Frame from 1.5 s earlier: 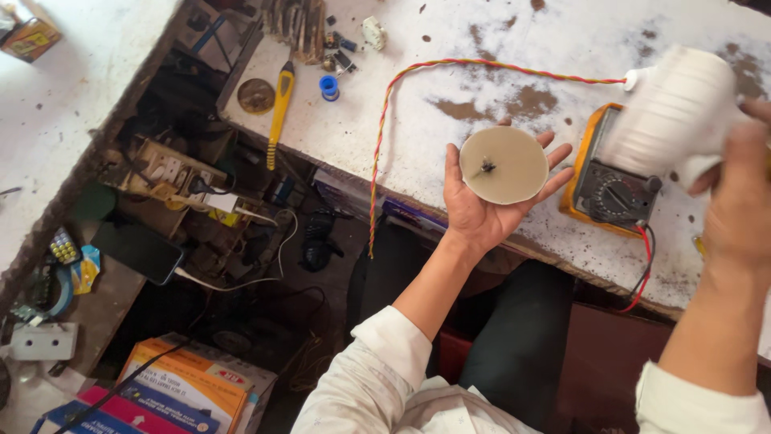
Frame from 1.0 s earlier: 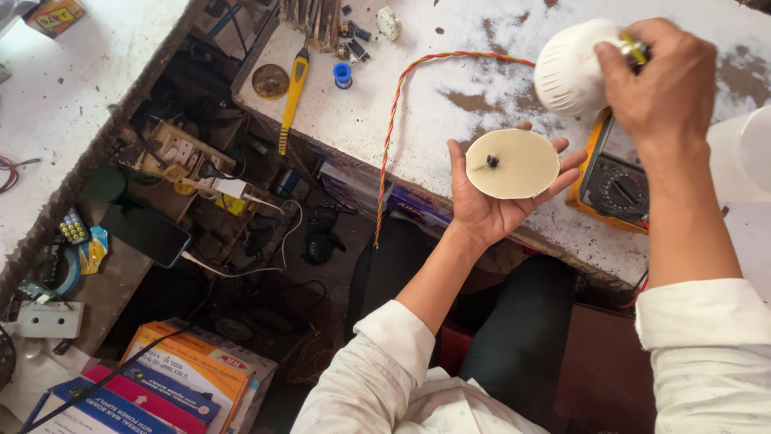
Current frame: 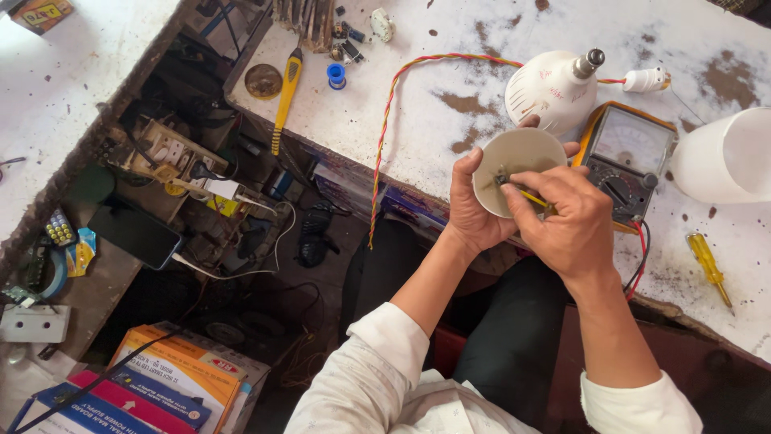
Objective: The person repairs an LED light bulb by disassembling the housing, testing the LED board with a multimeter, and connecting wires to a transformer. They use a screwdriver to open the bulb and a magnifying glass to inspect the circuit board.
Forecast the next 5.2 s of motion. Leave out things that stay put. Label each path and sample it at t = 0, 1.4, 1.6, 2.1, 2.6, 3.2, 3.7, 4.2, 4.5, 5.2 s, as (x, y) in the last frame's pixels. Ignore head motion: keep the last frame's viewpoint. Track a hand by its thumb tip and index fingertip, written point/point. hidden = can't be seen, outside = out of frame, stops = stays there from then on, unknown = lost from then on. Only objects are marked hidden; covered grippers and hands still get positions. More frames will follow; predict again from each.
small thin yellow screwdriver: (534, 199) (529, 174) (538, 168) (538, 174) (540, 164) (539, 167) (536, 162) (546, 149) (565, 146) (547, 153)
left hand: (472, 147)/(537, 120) (478, 137)/(533, 127) (481, 138)/(535, 128) (476, 134)/(533, 128) (480, 135)/(535, 135) (476, 138)/(533, 139) (475, 138)/(533, 146) (486, 136)/(541, 142) stops
right hand: (509, 189)/(516, 175) (507, 177)/(507, 162) (512, 175)/(515, 160) (519, 174)/(520, 160) (522, 168)/(523, 160) (519, 169)/(517, 155) (515, 164)/(514, 154) (521, 158)/(519, 158) (540, 151)/(533, 144) (520, 163)/(521, 161)

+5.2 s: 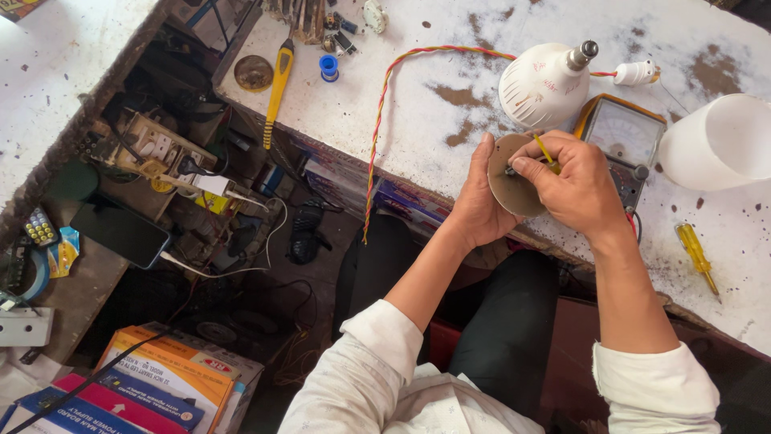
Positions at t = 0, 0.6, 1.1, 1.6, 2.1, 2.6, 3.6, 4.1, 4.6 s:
round LED circuit board: (523, 175) (492, 145) outside (434, 133) (465, 167) (499, 157) (486, 157) (482, 154) (470, 140)
small thin yellow screwdriver: (545, 151) (625, 187) (661, 241) (624, 233) (506, 247) (587, 188) (559, 186) (549, 179) (550, 225)
left hand: (483, 135)/(540, 139) (447, 107)/(502, 100) outside (377, 100)/(438, 67) (411, 145)/(455, 115) (460, 171)/(460, 129) (451, 169)/(446, 139) (453, 169)/(444, 141) (431, 224)/(410, 245)
right hand: (517, 160)/(519, 158) (586, 169)/(583, 183) (609, 213)/(606, 217) (572, 200)/(583, 192) (473, 211)/(483, 197) (536, 173)/(542, 167) (523, 165)/(524, 158) (519, 160)/(516, 151) (523, 218)/(541, 208)

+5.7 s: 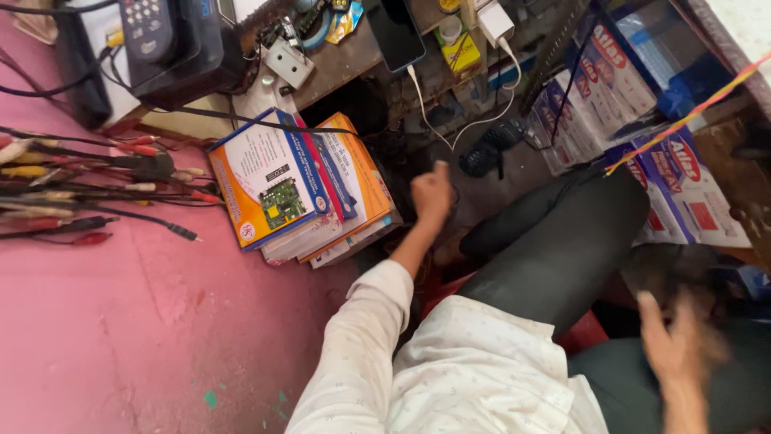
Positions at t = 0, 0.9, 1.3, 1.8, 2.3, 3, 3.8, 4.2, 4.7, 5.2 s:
small transformer with wire leads: hidden hidden (376, 80) (357, 137) (533, 242) (721, 335) outside outside outside (730, 282)
left hand: (442, 164)/(448, 190) (410, 99)/(395, 101) (388, 75)/(385, 99) (374, 145)/(347, 148) (522, 271)/(500, 228) (641, 332)/(662, 252) (706, 327)/(690, 261) (698, 289)/(706, 245) (670, 289)/(675, 241) (676, 264)/(662, 204)
right hand: (645, 296)/(683, 288) (534, 219)/(566, 186) (539, 218)/(576, 188) (514, 230)/(537, 207) (542, 260)/(552, 219) (717, 352)/(704, 265) (758, 321)/(716, 265) (729, 334)/(741, 280) (713, 313)/(760, 304) (757, 326)/outside

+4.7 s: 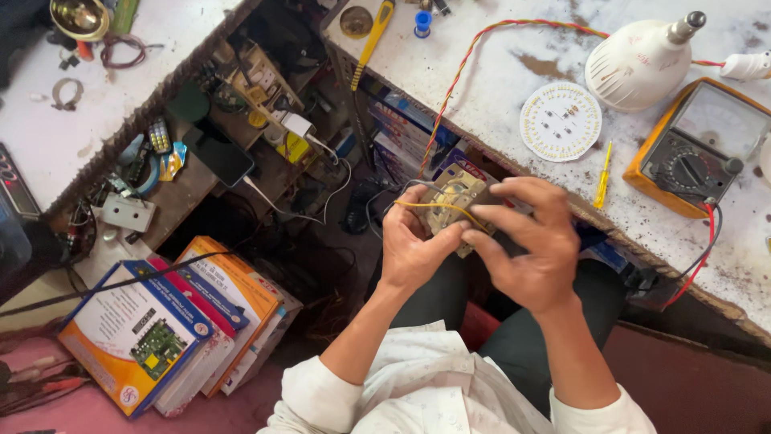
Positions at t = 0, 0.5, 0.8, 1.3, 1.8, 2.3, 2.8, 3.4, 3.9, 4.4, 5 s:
small transformer with wire leads: (455, 204) (456, 201) (475, 191) (489, 203) (485, 149) (504, 121) (504, 120) (503, 85) stops
thin black wire pair: hidden hidden hidden hidden hidden hidden hidden (430, 132) (437, 157) (399, 199) (379, 245)
left hand: (461, 225)/(449, 191) (459, 206)/(438, 170) (480, 195)/(439, 146) (495, 218)/(477, 137) (480, 145)/(477, 129) (503, 114)/(502, 107) (495, 103)/(483, 103) (448, 132)/(429, 134) (449, 167)/(446, 175) (403, 209)/(405, 207) (394, 252)/(392, 220)
right hand: (475, 227)/(489, 206) (520, 221)/(527, 215) (542, 213)/(550, 191) (530, 172)/(514, 165) (545, 225)/(535, 235) (512, 192)/(551, 170) (479, 149)/(550, 106) (522, 134)/(567, 93) (535, 199)/(553, 171) (524, 224)/(554, 194) (386, 252)/(372, 223)

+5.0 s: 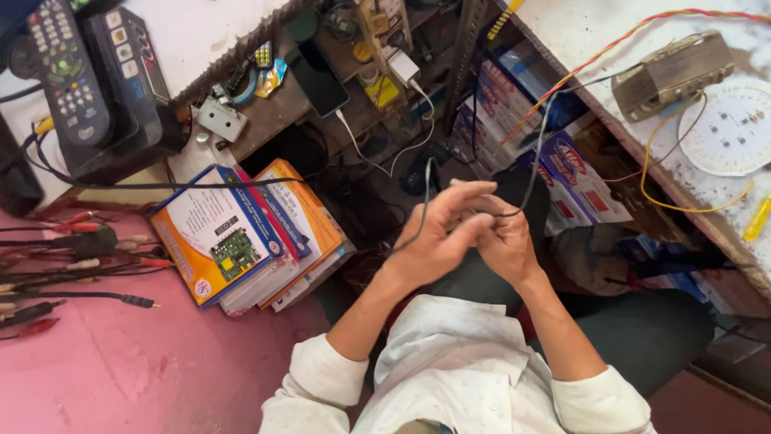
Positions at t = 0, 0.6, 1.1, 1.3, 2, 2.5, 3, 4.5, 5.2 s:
thin black wire pair: (464, 215) (437, 176) (394, 128) (421, 141) (413, 129) (416, 123) (420, 144) (439, 127) (423, 121)
left hand: (485, 225)/(491, 192) (371, 174)/(371, 154) (399, 133)/(413, 138) (428, 162)/(434, 164) (401, 113)/(404, 110) (404, 118)/(411, 124) (414, 139)/(416, 134) (427, 133)/(436, 126) (420, 125)/(422, 128)
right hand: (465, 223)/(458, 190) (480, 199)/(473, 188) (443, 196)/(440, 187) (422, 117)/(421, 101) (425, 131)/(419, 129) (429, 120)/(424, 118) (430, 146)/(427, 143) (443, 135)/(441, 130) (429, 116)/(429, 116)

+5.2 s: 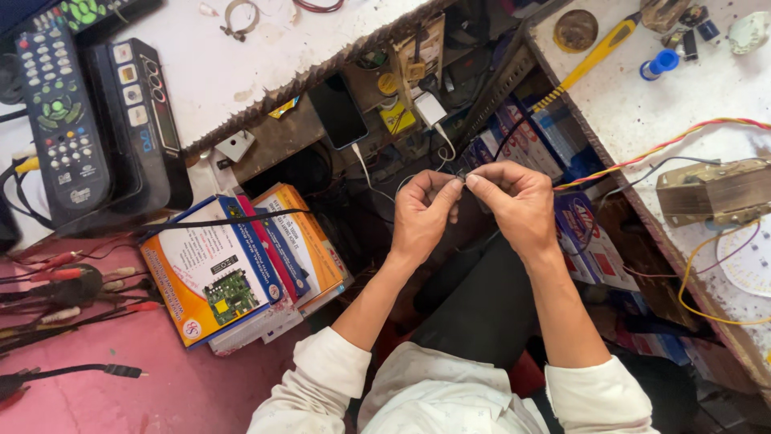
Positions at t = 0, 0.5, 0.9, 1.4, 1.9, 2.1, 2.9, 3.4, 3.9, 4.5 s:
thin black wire pair: (463, 180) (463, 204) (467, 211) (456, 157) (459, 133) (459, 128) (446, 132) (428, 149) (433, 111) (433, 94)
beige two-pin plug: (416, 71) (416, 71) (416, 71) (416, 71) (416, 71) (416, 71) (416, 71) (470, 60) (458, 57) (464, 102)
left hand: (458, 184)/(459, 185) (456, 205)/(454, 206) (456, 213)/(456, 211) (456, 130)/(457, 134) (456, 107)/(459, 112) (456, 104)/(460, 105) (436, 120)/(438, 124) (424, 119)/(425, 124) (435, 98)/(435, 101) (433, 86)/(436, 89)
right hand: (471, 178)/(471, 176) (480, 196)/(466, 192) (485, 199)/(474, 203) (465, 171)/(470, 157) (460, 140)/(464, 129) (461, 134)/(462, 126) (457, 129)/(463, 123) (452, 47)/(459, 49) (467, 53)/(464, 42) (469, 107)/(474, 93)

